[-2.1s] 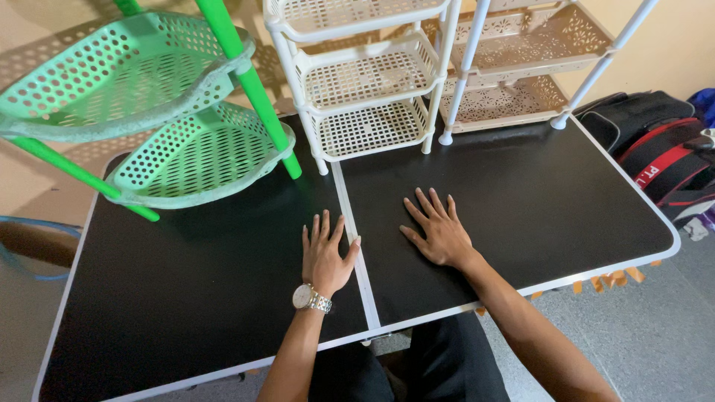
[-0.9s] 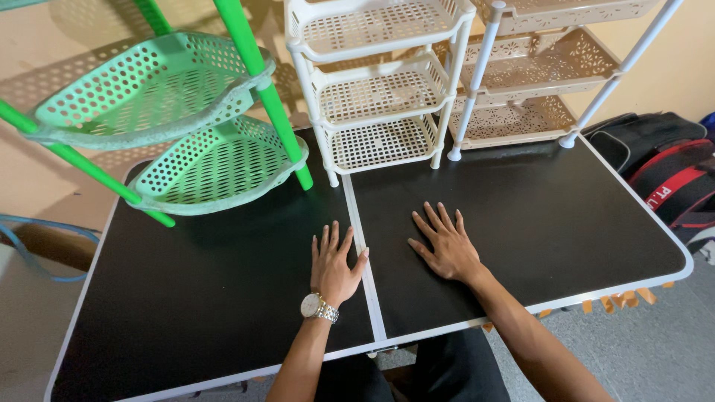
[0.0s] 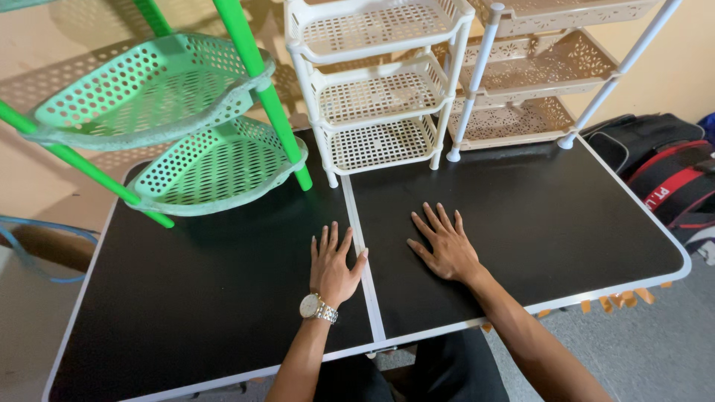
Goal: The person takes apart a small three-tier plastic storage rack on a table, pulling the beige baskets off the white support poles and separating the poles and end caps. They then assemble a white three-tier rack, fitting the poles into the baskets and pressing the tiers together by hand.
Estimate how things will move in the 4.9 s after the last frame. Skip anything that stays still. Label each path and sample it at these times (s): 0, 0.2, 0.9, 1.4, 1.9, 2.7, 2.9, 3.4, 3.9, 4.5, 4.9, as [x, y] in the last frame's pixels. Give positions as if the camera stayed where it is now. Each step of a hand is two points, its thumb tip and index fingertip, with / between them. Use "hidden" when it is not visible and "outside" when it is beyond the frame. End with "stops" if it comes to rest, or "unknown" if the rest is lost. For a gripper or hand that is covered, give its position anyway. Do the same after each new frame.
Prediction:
beige tiered plastic rack: [536, 65] [536, 65] [536, 65] [536, 65] [536, 65] [536, 65] [533, 56] [556, 66] [564, 139] [428, 208] [410, 213]
beige floral plastic basket: [564, 9] [564, 9] [564, 9] [564, 9] [564, 9] [564, 9] outside outside [620, 53] [449, 135] [419, 147]
white support pole: [648, 36] [648, 36] [648, 36] [648, 36] [648, 36] [648, 36] [643, 28] [684, 35] outside [568, 189] [539, 197]
left hand: [366, 252]/[349, 228] [366, 252]/[349, 228] [365, 251]/[349, 227] [365, 250]/[349, 226] [372, 245]/[358, 221] [489, 121]/[441, 108] [489, 100]/[450, 84] [507, 114]/[471, 87] [487, 196]/[456, 154] [365, 275]/[323, 231] [343, 280]/[303, 240]
right hand: [411, 244]/[417, 213] [411, 244]/[416, 213] [410, 243]/[416, 212] [410, 242]/[415, 212] [419, 232]/[425, 204] [607, 91]/[632, 81] [605, 74]/[619, 64] [621, 94]/[625, 90] [635, 185]/[645, 178] [499, 227]/[509, 206] [477, 234]/[493, 210]

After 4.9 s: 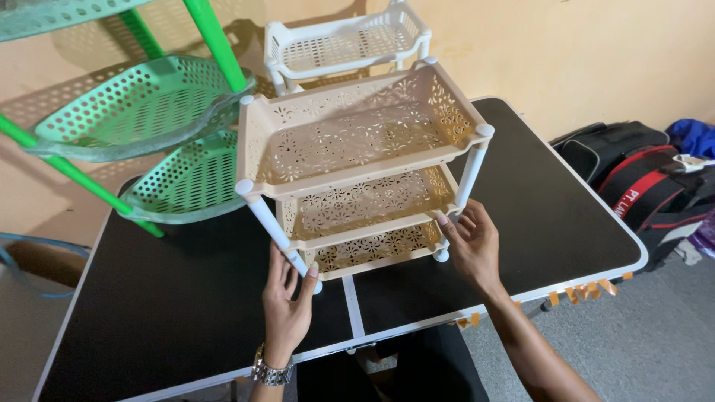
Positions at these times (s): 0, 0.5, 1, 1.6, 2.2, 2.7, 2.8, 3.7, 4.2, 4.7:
beige tiered plastic rack: [369, 201] [366, 202] [362, 201] [357, 201] [357, 202] [357, 199] [357, 199] [352, 202] stops
beige floral plastic basket: [360, 134] [358, 133] [352, 131] [349, 130] [350, 132] [348, 129] [350, 128] [347, 132] stops
left hand: [315, 270]/[277, 235] [262, 208]/[252, 189] [261, 204]/[254, 190] [259, 199]/[247, 182] [257, 197]/[248, 180] [248, 206]/[249, 181] [244, 203]/[250, 182] [250, 203]/[255, 181] [245, 201]/[258, 177] [242, 196]/[264, 181]
right hand: [438, 221]/[453, 200] [480, 140]/[477, 132] [484, 141]/[479, 126] [483, 141]/[477, 124] [483, 143]/[476, 126] [484, 140]/[478, 124] [485, 139]/[479, 123] [484, 139]/[478, 123] [480, 141]/[474, 123] [479, 142]/[474, 123]

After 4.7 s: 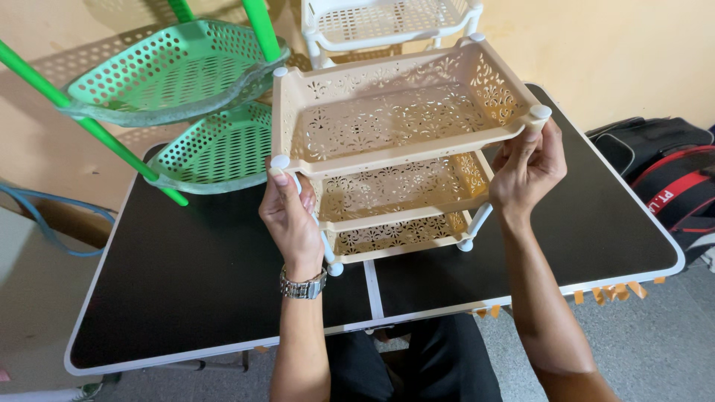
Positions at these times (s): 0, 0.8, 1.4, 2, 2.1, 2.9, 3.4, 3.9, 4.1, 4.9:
beige floral plastic basket: [402, 109] [405, 109] [406, 110] [407, 111] [407, 111] [394, 114] [397, 118] [404, 122] stops
white support pole: hidden [523, 153] [522, 153] [523, 154] [523, 153] [510, 172] [508, 179] [516, 182] [514, 183] [513, 188]
left hand: [279, 171]/[300, 157] [299, 174]/[287, 161] [301, 171]/[276, 157] [299, 165]/[275, 151] [300, 165]/[280, 151] [246, 172]/[253, 145] [286, 94]/[289, 79] [296, 81]/[302, 77] [295, 82]/[304, 80] [300, 78]/[309, 72]
right hand: [532, 129]/[527, 108] [555, 133]/[529, 139] [557, 136]/[526, 139] [553, 139]/[524, 138] [554, 146]/[523, 139] [504, 82]/[485, 57] [498, 71]/[481, 59] [495, 79]/[478, 68] [494, 80]/[477, 70] [505, 68]/[483, 60]

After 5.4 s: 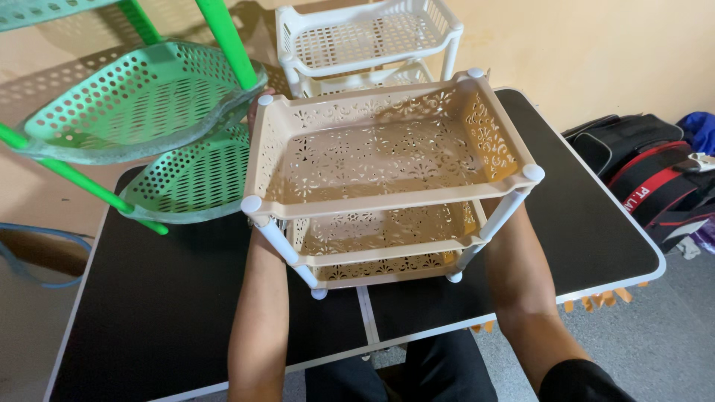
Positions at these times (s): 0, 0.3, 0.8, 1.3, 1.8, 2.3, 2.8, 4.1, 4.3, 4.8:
left hand: [270, 103]/[280, 93] [270, 108]/[281, 96] [262, 125]/[279, 110] [268, 130]/[281, 114] [265, 126]/[276, 108] [271, 116]/[288, 102] [272, 122]/[289, 104] [238, 189]/[281, 169] stops
right hand: [489, 97]/[464, 88] [491, 95]/[464, 87] [491, 92]/[461, 85] [496, 91]/[464, 85] [499, 92]/[464, 88] [504, 92]/[466, 90] [508, 92]/[468, 91] [517, 199]/[509, 162] [521, 200]/[517, 180] [530, 195]/[525, 160]

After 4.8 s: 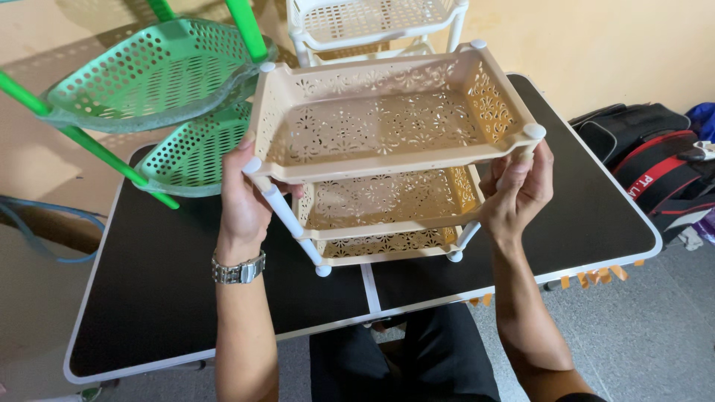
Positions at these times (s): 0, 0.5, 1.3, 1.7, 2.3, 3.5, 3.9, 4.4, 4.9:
beige floral plastic basket: [385, 117] [379, 114] [381, 114] [395, 70] [655, 136] [543, 188] [544, 192] [560, 188] [560, 188]
left hand: [242, 144]/[285, 130] [237, 144]/[281, 129] [233, 143]/[280, 122] [205, 102]/[267, 75] [550, 178]/[518, 140] [489, 216]/[475, 201] [532, 274]/[506, 238] [472, 224]/[458, 199] [468, 224]/[466, 213]
right hand: [525, 158]/[522, 126] [524, 91]/[512, 75] [470, 89]/[456, 54] [501, 58]/[493, 18] outside [636, 191]/[626, 174] [632, 189]/[624, 174] [553, 184]/[545, 153] [517, 172]/[481, 188]

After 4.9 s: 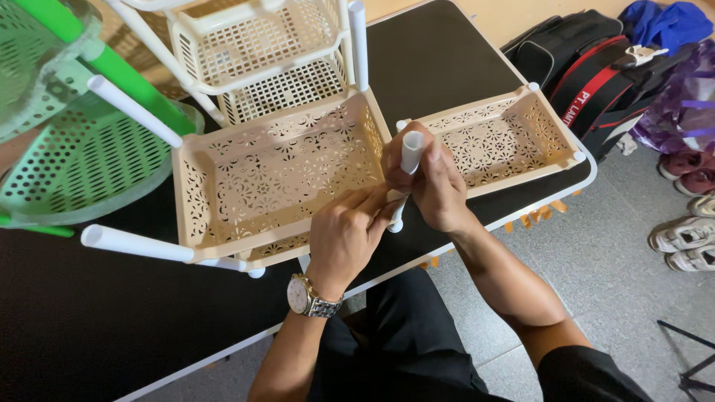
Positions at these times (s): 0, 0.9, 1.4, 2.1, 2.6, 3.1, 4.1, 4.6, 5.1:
white support pole: [409, 160] [413, 158] [408, 159] [406, 159] [450, 116] [436, 154] [423, 165] hidden hidden
left hand: [397, 205]/[394, 191] [394, 207]/[386, 194] [393, 209]/[384, 194] [390, 206]/[382, 192] [389, 205]/[382, 186] [390, 205]/[384, 182] [393, 206]/[377, 179] [205, 269]/[120, 273] [239, 261]/[196, 227]
right hand: [434, 147]/[401, 166] [441, 130]/[402, 165] [441, 136]/[388, 159] [400, 177]/[409, 160] [446, 125]/[452, 119] [429, 152]/[441, 153] [429, 157]/[434, 158] [394, 159]/[394, 151] [129, 244]/[109, 240]

